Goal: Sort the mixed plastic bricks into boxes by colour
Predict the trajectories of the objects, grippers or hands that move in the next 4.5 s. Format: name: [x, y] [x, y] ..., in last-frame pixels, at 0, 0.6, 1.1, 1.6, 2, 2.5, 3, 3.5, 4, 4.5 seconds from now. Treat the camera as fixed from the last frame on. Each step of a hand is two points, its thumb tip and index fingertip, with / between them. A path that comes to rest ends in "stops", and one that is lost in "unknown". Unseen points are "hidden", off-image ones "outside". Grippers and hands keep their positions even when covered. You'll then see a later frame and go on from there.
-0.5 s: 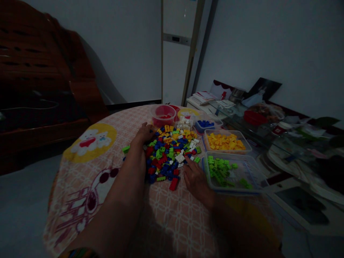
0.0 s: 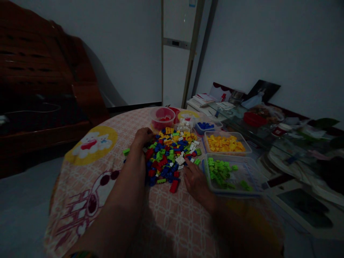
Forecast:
yellow brick: hidden hidden hidden hidden [172, 145] [173, 145] [176, 145] [180, 141] hidden hidden
left hand: [153, 135]/[152, 135] [159, 137]/[162, 135] [163, 138]/[168, 137] [174, 139]/[178, 139] [175, 139]/[179, 138] [169, 146]/[174, 143] [171, 145]/[173, 144] [177, 140]/[177, 141] [199, 137]/[201, 128] [174, 142]/[177, 142]

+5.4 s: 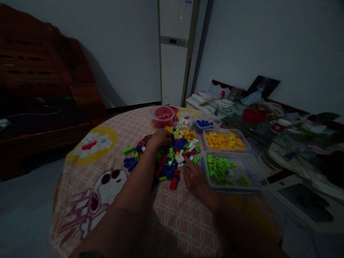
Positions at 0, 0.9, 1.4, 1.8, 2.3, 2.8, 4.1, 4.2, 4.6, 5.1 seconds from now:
yellow brick: hidden hidden hidden hidden hidden hidden hidden hidden [172, 137] [199, 140]
left hand: [169, 141]/[169, 141] [187, 129]/[186, 121] [165, 119]/[163, 116] [158, 118]/[157, 115] [154, 117]/[154, 114] [160, 127]/[161, 127] [169, 144]/[170, 143] [169, 144]/[170, 143] [170, 141]/[170, 141] [196, 140]/[198, 139]
right hand: [186, 173]/[181, 171] [185, 172]/[181, 170] [191, 170]/[188, 171] [227, 152]/[231, 158] [222, 158]/[225, 160] [213, 146]/[213, 142] [206, 159]/[205, 153] stops

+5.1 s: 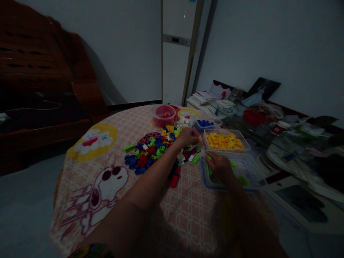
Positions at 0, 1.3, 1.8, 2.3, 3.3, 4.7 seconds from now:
yellow brick: hidden hidden [178, 135] [211, 136] hidden hidden
left hand: [197, 140]/[199, 139] [175, 143]/[175, 142] [178, 137]/[174, 137] [209, 138]/[207, 135] [183, 148]/[184, 144] [168, 138]/[172, 136]

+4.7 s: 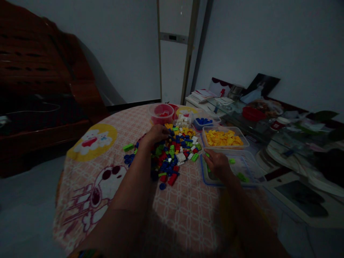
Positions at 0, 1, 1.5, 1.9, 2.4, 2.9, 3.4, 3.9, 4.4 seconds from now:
clear box of green bricks: [230, 168] [230, 168] [230, 168] [230, 168] [228, 168] [224, 168] stops
left hand: [167, 137]/[170, 135] [166, 140]/[168, 140] [201, 138]/[203, 134] [196, 139]/[200, 135] [185, 133]/[188, 130] [178, 138]/[180, 135] [176, 140]/[179, 138] [169, 142]/[174, 140] [173, 152]/[179, 152]
right hand: [204, 156]/[204, 151] [204, 156]/[204, 150] [205, 155]/[204, 150] [218, 150]/[215, 147] [246, 156]/[248, 156] [244, 154]/[244, 157] [229, 153]/[225, 147] stops

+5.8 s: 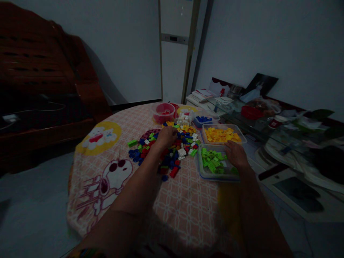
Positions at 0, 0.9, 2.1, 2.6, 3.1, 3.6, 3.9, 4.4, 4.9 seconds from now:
green brick: hidden hidden hidden hidden hidden [182, 134] [209, 154] hidden hidden
left hand: [176, 138]/[179, 135] [180, 134]/[182, 136] [144, 135]/[140, 137] [161, 134]/[161, 131] [167, 136]/[172, 131] [182, 137]/[185, 133] [207, 158]/[212, 154] [167, 141]/[168, 139] [166, 140]/[169, 137]

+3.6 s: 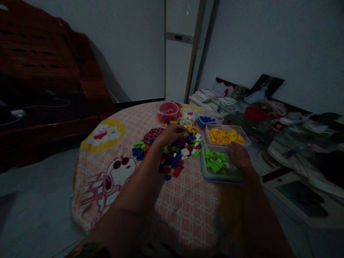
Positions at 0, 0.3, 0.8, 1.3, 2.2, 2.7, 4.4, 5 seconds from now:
green brick: [185, 134] [212, 155] hidden hidden hidden hidden hidden hidden
left hand: [186, 136]/[188, 133] [210, 159]/[216, 155] [170, 140]/[171, 138] [169, 139]/[172, 137] [198, 146]/[202, 142] [172, 152]/[176, 143] [194, 158]/[201, 153] [185, 144]/[186, 138]

